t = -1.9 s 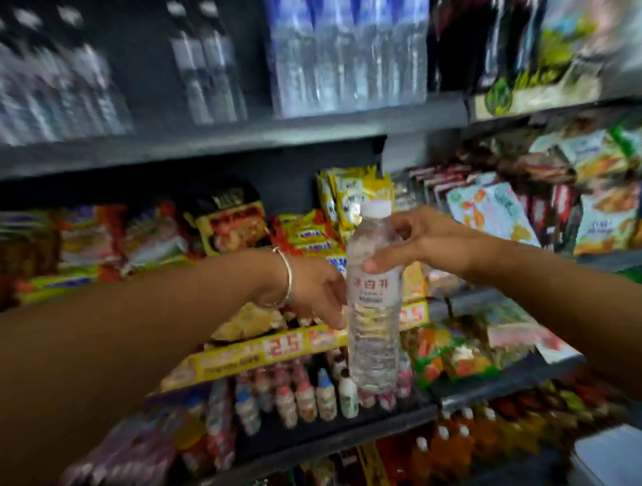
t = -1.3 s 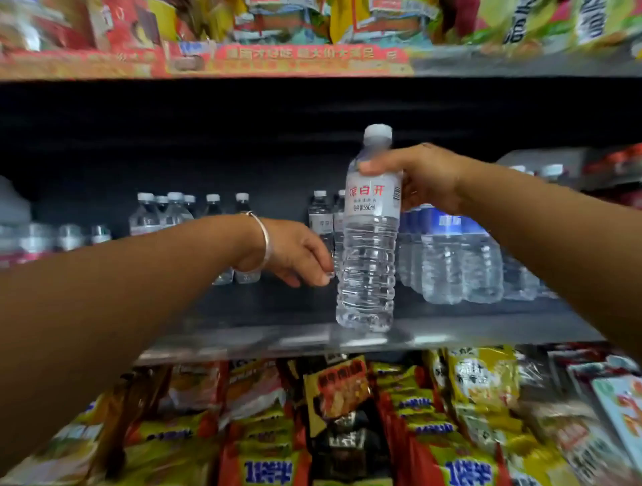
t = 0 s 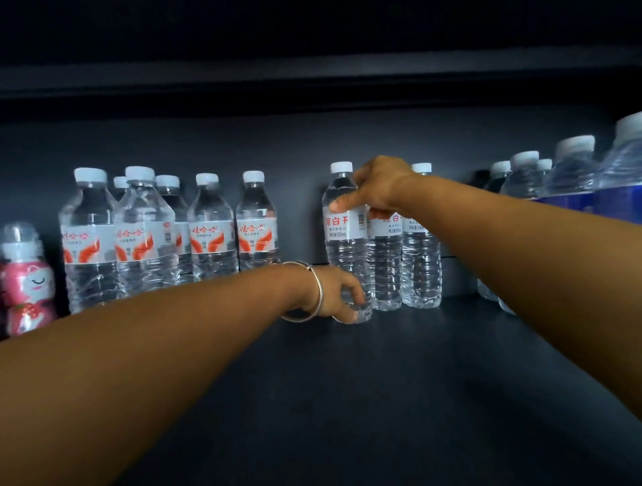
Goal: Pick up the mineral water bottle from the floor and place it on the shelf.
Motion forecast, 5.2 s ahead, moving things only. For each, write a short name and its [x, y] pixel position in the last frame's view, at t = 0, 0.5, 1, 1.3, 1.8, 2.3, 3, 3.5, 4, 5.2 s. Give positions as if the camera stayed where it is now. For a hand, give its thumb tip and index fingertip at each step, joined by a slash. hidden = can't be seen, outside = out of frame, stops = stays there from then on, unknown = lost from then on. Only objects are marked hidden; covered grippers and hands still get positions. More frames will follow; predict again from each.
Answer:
clear water bottle with white label: [346, 240] [343, 238] [352, 219] stops
left hand: [361, 317]/[362, 302] [354, 318]/[363, 293] [357, 319]/[363, 297] [405, 320]/[393, 298] unknown
right hand: [327, 207]/[351, 194] [343, 215]/[355, 209] [370, 240]/[364, 235] [443, 298]/[426, 279] unknown

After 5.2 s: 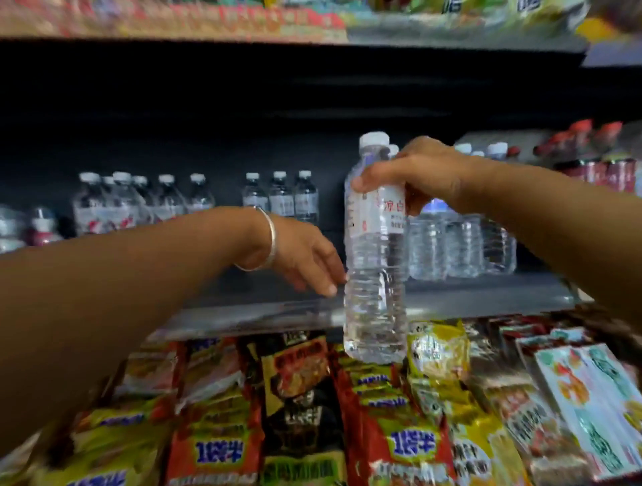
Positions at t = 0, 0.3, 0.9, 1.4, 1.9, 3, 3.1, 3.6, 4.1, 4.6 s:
clear water bottle with white label: [375, 251] [292, 197] [245, 222] [248, 221] [243, 220] hidden hidden hidden hidden hidden
left hand: [329, 295]/[344, 284] [254, 240]/[264, 233] [248, 260]/[246, 255] [252, 255]/[251, 253] [253, 259]/[244, 254] [487, 472]/[469, 450] outside outside outside outside
right hand: [350, 186]/[371, 200] [268, 143]/[288, 149] [227, 195]/[253, 196] [226, 199]/[253, 195] [233, 203]/[260, 205] outside/[534, 473] outside outside outside outside

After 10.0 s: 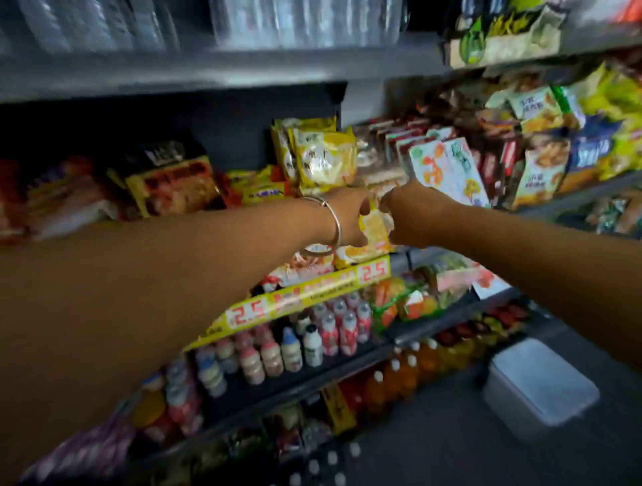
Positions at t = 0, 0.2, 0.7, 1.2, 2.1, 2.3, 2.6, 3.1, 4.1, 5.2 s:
clear water bottle with white label: [353, 456] [353, 456] [353, 456] [335, 457] [374, 395] [375, 359] [332, 221] outside outside outside
left hand: [370, 239]/[363, 209] [373, 334]/[373, 313] [346, 454]/[346, 433] [341, 465]/[338, 441] [346, 403]/[349, 377] [334, 366]/[333, 344] [283, 263]/[287, 246] outside [113, 24]/[131, 9] [114, 30]/[128, 7]
right hand: [392, 227]/[386, 214] [395, 322]/[392, 306] [365, 459]/[367, 446] [346, 467]/[356, 442] [355, 393]/[348, 363] [346, 343]/[341, 315] [306, 194]/[301, 180] outside outside outside

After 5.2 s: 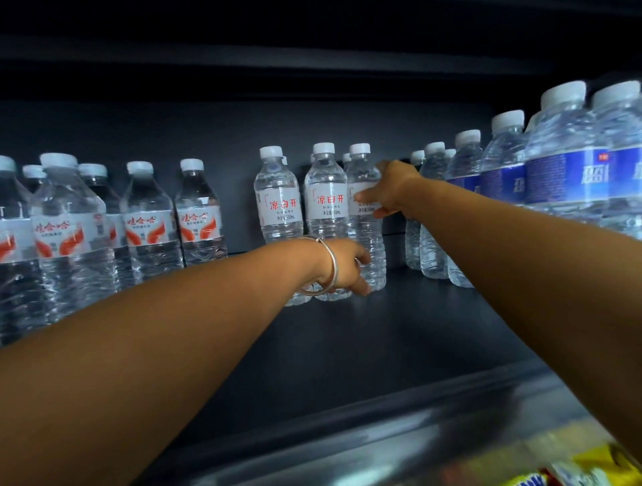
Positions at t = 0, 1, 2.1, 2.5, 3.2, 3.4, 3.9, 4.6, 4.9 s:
clear water bottle with white label: outside outside outside outside outside outside hidden [323, 191] [276, 233]
left hand: [369, 290]/[369, 259] outside outside outside outside outside unknown
right hand: [353, 200]/[367, 179] outside outside outside outside outside unknown

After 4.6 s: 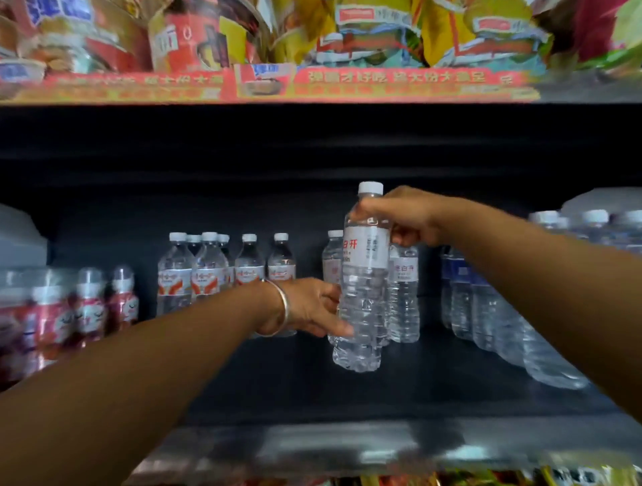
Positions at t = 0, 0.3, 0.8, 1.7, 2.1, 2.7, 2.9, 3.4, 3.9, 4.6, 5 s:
clear water bottle with white label: [363, 278] [334, 295] [338, 292] [344, 287] stops
left hand: [346, 335]/[351, 310] [330, 345]/[331, 326] [357, 339]/[338, 324] [369, 340]/[354, 318] outside/[613, 466] outside unknown
right hand: [348, 215]/[357, 227] [325, 247]/[333, 253] [324, 263]/[334, 254] [382, 297]/[381, 266] outside/[627, 466] outside unknown

